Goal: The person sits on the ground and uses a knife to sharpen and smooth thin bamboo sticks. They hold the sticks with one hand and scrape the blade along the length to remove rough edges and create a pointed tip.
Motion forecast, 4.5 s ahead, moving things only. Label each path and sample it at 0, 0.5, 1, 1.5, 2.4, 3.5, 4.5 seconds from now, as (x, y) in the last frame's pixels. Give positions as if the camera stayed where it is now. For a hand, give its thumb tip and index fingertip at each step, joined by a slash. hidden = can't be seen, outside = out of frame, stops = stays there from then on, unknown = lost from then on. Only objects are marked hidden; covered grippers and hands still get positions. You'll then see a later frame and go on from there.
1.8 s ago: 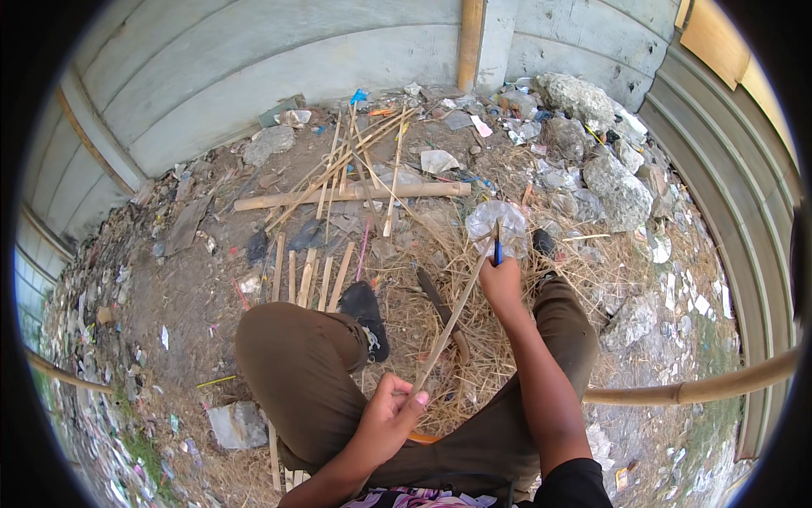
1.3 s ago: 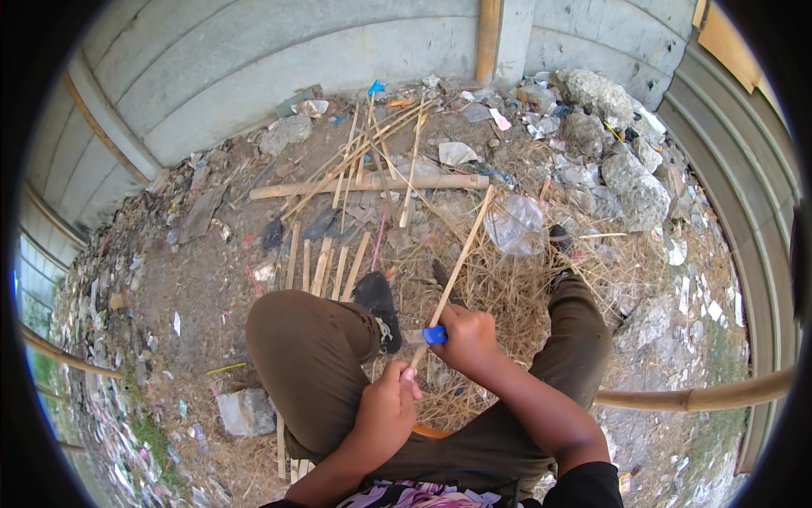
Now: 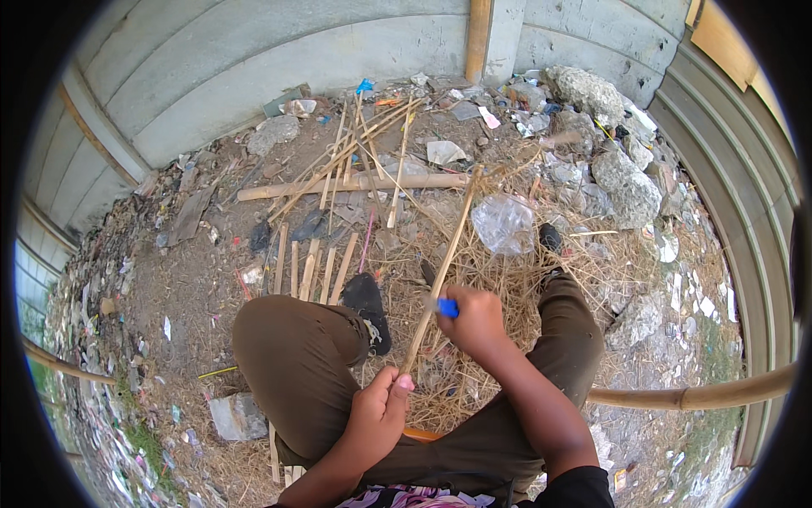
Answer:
long thin bamboo strip: (431, 302) (449, 311) (466, 319) (441, 319) (422, 312) (423, 318) (446, 321)
blue utility knife: (447, 307) (479, 271) (514, 256) (459, 305) (438, 308) (446, 290) (487, 248)
left hand: (409, 381)/(410, 392) (422, 389)/(418, 402) (425, 394)/(429, 407) (411, 380)/(414, 402) (406, 377)/(398, 384) (401, 377)/(407, 385) (418, 387)/(407, 390)
right hand: (443, 300)/(449, 301) (483, 262)/(488, 262) (488, 275)/(496, 286) (458, 284)/(466, 291) (449, 306)/(457, 309) (450, 290)/(456, 292) (485, 264)/(491, 272)

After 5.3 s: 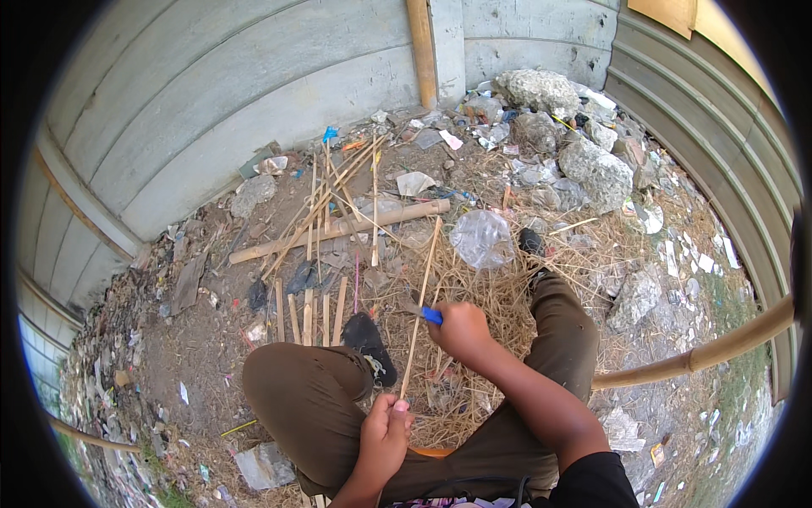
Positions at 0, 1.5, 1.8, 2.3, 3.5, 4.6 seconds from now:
long thin bamboo strip: (415, 333) (432, 346) (440, 343) (411, 331) (391, 330) (333, 333)
blue utility knife: (430, 315) (462, 264) (470, 256) (430, 315) (402, 362) (438, 323)
left hand: (405, 403)/(407, 408) (419, 409)/(421, 422) (424, 414)/(425, 427) (396, 401)/(407, 421) (389, 379)/(395, 390) (347, 323)/(344, 336)
right hand: (434, 317)/(444, 318) (472, 272)/(476, 273) (481, 261)/(483, 264) (420, 311)/(430, 319) (411, 342)/(419, 343) (442, 334)/(453, 337)

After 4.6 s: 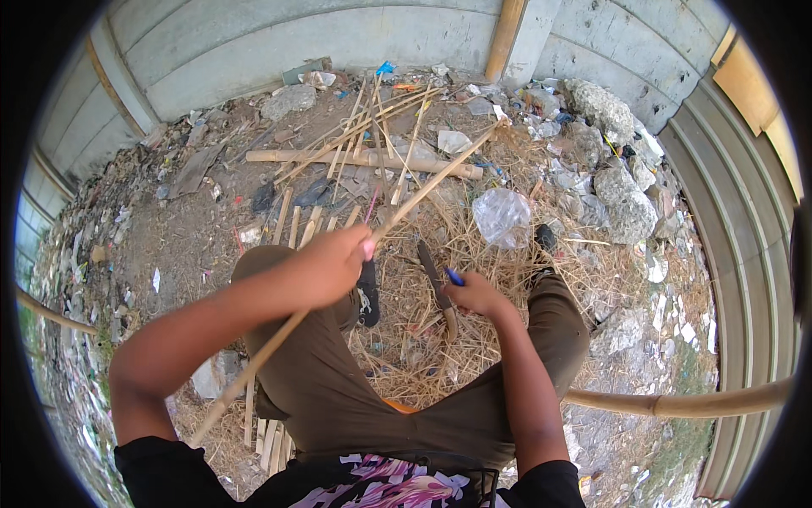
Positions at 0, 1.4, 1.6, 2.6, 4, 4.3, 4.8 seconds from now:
long thin bamboo strip: (359, 249) (349, 158) (372, 152) (285, 204) (361, 153) (379, 161) (372, 174)
blue utility knife: (455, 278) (431, 364) stops
machete with wooden handle: (439, 287) (509, 268) (441, 280) (435, 296) (425, 290) (415, 288) (459, 222)
left hand: (378, 244)/(368, 256) (389, 239)/(392, 228) (404, 236)/(406, 230) (289, 70)/(255, 97) (315, 46)/(347, 105) (369, 39)/(384, 87) (349, 46)/(366, 89)
right hand: (450, 292)/(459, 299) (505, 292)/(515, 300) (447, 306)/(455, 313) (439, 317)/(448, 319) (428, 318)/(438, 329) (417, 313)/(426, 326) (448, 245)/(450, 257)

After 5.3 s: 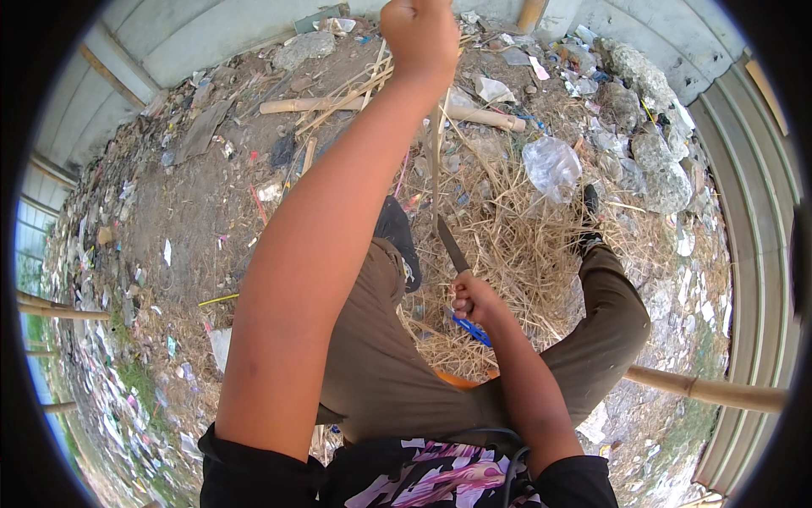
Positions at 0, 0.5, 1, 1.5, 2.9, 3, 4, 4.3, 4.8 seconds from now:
long thin bamboo strip: (434, 127) (431, 110) (437, 122) (443, 114) (415, 92) (427, 88) (424, 105) (430, 113) (436, 110)
machete with wooden handle: (455, 254) (478, 223) (522, 148) (467, 237) (477, 236) (508, 223) (460, 233) (507, 181) (467, 239)
left hand: outside/(436, 17) outside/(401, 4) outside/(413, 16) outside/(426, 22) outside/(371, 15) outside outside/(394, 21) outside/(389, 19) outside/(404, 14)
right hand: (457, 282)/(456, 292) (469, 260)/(469, 274) (502, 200)/(501, 219) (466, 266)/(466, 279) (474, 263)/(476, 275) (495, 246)/(493, 258) (460, 257)/(464, 267) (498, 217)/(504, 224) (466, 263)/(468, 272)

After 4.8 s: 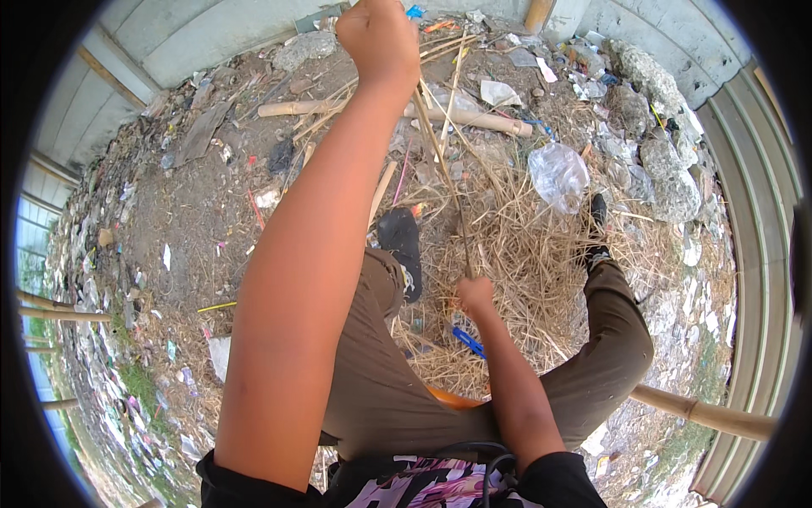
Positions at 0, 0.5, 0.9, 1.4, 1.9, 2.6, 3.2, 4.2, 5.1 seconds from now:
long thin bamboo strip: (426, 121) (410, 125) (409, 113) (427, 118) (403, 112) (392, 89) (422, 41) (418, 64) (424, 121)
machete with wooden handle: (466, 248) (595, 134) (467, 231) (474, 256) (547, 144) (474, 258) (507, 260) (504, 247) (554, 197)
left hand: outside/(388, 13) outside/(372, 16) outside/(369, 23) outside/(396, 18) outside/(354, 9) outside unknown
right hand: (465, 273)/(466, 282) (519, 200)/(521, 223) (463, 267)/(469, 275) (473, 267)/(473, 278) (488, 218)/(500, 242) (480, 290)/(494, 299) (490, 289)/(489, 298) (488, 286)/(487, 293) (499, 263)/(496, 276)

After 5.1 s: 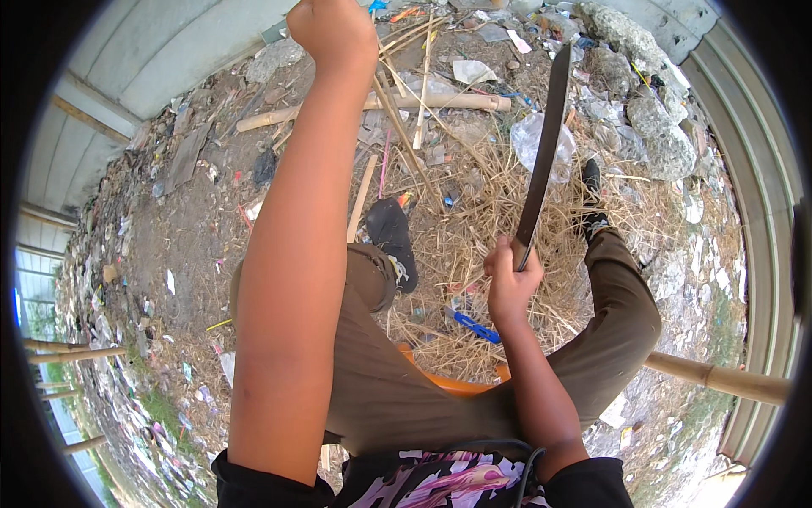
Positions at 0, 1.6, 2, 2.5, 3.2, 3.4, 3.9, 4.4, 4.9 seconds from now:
long thin bamboo strip: (391, 112) (398, 113) (414, 119) (402, 120) (405, 111) (400, 116) (388, 103) (378, 108) (392, 108)
machete with wooden handle: (543, 171) (505, 207) (465, 279) (492, 239) (468, 250) (505, 189) (503, 194) (564, 170) (519, 218)
left hand: outside/(336, 8) outside/(338, 6) outside/(368, 4) outside/(349, 11) outside/(356, 11) outside/(347, 16) outside/(339, 21) outside/(325, 24) outside/(352, 18)
right hand: (493, 246)/(492, 259) (490, 253)/(494, 273) (459, 300)/(465, 313) (469, 269)/(477, 286) (467, 281)/(471, 293) (484, 248)/(486, 266) (478, 257)/(479, 271) (519, 238)/(518, 262) (495, 257)/(501, 275)

